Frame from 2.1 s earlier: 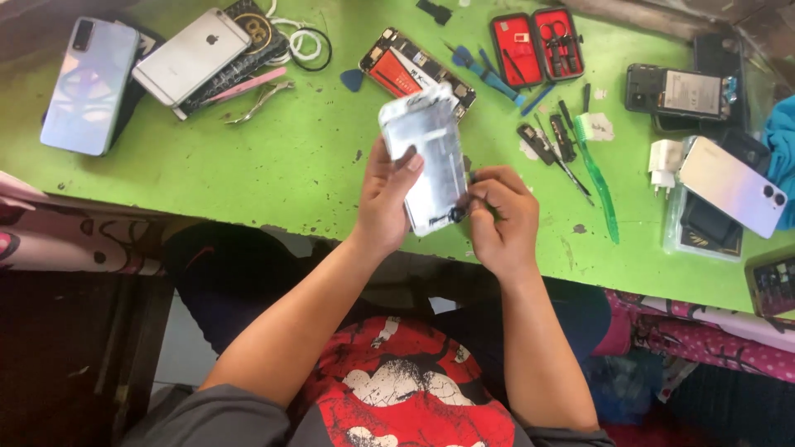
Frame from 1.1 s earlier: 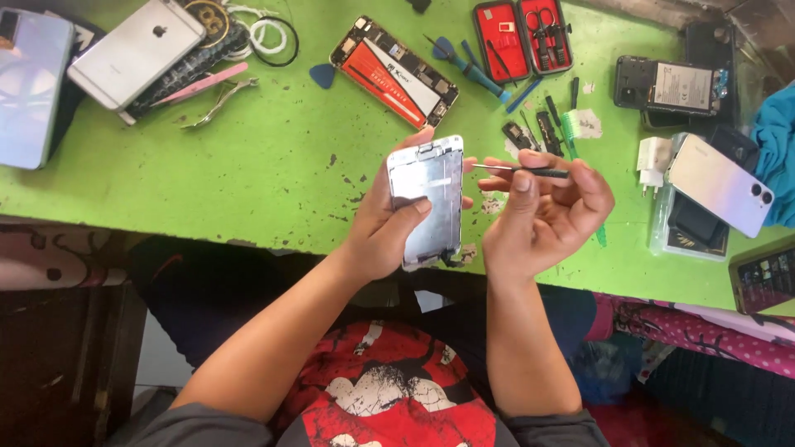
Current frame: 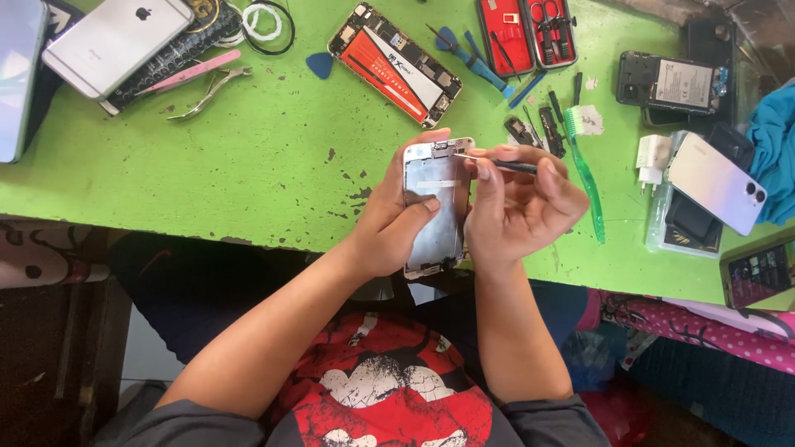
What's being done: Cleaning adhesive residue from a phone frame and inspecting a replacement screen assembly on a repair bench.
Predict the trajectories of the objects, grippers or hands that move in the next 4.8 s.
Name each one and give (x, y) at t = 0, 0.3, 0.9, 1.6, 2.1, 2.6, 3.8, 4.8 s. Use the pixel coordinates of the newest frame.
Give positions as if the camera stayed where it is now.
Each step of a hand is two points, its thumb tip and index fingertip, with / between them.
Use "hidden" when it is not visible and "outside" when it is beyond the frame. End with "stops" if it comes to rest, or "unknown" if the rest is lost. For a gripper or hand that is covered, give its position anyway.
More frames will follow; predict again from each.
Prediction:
small black precision screwdriver: (502, 163) (523, 172) (507, 171) (502, 160) (495, 156) (495, 154) (498, 142) (497, 123)
right hand: (489, 164)/(549, 165) (513, 174)/(574, 182) (495, 170)/(555, 177) (487, 162)/(540, 160) (483, 157)/(504, 150) (486, 156)/(512, 141) (487, 148)/(516, 128) (489, 145)/(480, 132)

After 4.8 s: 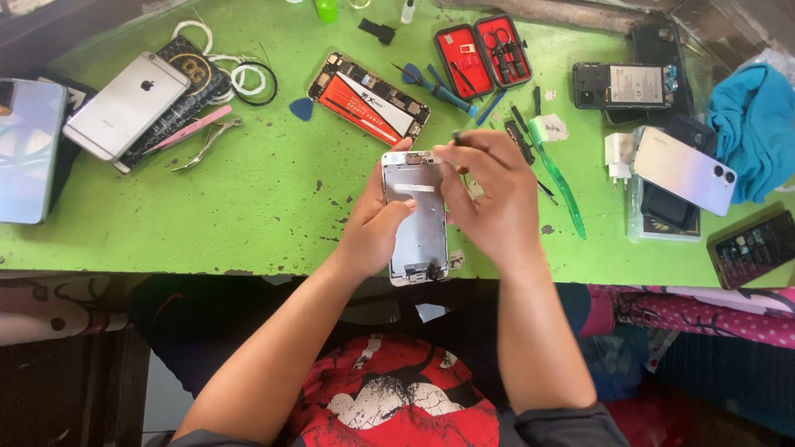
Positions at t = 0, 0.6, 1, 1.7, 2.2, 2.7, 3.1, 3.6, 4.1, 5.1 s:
white phone screen assembly: (415, 217) (415, 218) (415, 219) (410, 212) (410, 212) (411, 212) (410, 212) (440, 197) (438, 194) (438, 189)
small black precision screwdriver: (453, 140) (434, 156) (436, 156) hidden hidden hidden hidden hidden hidden (477, 111)
left hand: (412, 207)/(413, 146) (408, 206)/(406, 147) (404, 206)/(403, 150) (408, 195)/(402, 136) (408, 197)/(402, 136) (410, 197)/(402, 136) (408, 196)/(401, 135) (439, 176)/(436, 126) stops
right hand: (450, 160)/(439, 150) (432, 170)/(429, 173) (433, 174)/(432, 175) (469, 69)/(471, 72) (474, 63)/(475, 67) (497, 73)/(479, 75) (504, 69)/(483, 69) (498, 72)/(483, 75) (525, 71)/(498, 72) (462, 133)/(460, 126)

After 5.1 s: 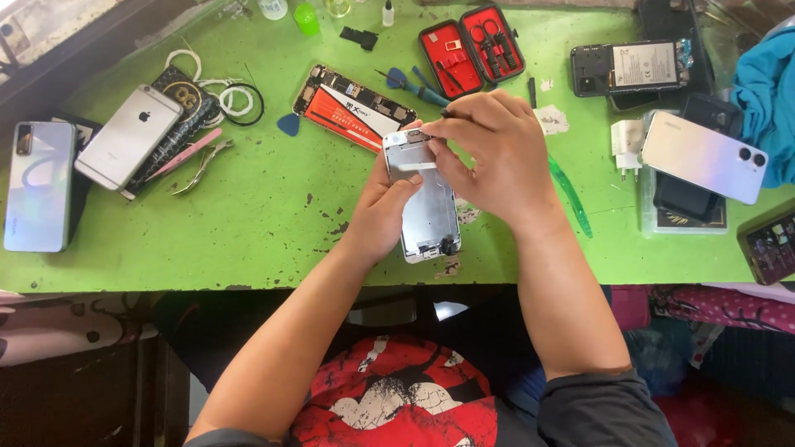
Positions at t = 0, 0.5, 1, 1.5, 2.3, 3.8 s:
white phone screen assembly: (422, 195) (422, 195) (425, 198) (427, 199) (424, 195) (403, 196)
small black precision screwdriver: (450, 114) (445, 111) (446, 118) (445, 117) hidden (432, 135)
left hand: (421, 183)/(417, 131) (419, 179)/(417, 126) (422, 183)/(422, 131) (424, 185)/(431, 135) (421, 176)/(421, 126) (389, 167)/(390, 164)
right hand: (436, 138)/(433, 131) (428, 141)/(430, 133) (424, 140)/(432, 138) (430, 144)/(436, 141) (450, 120)/(447, 122) (398, 163)/(403, 150)

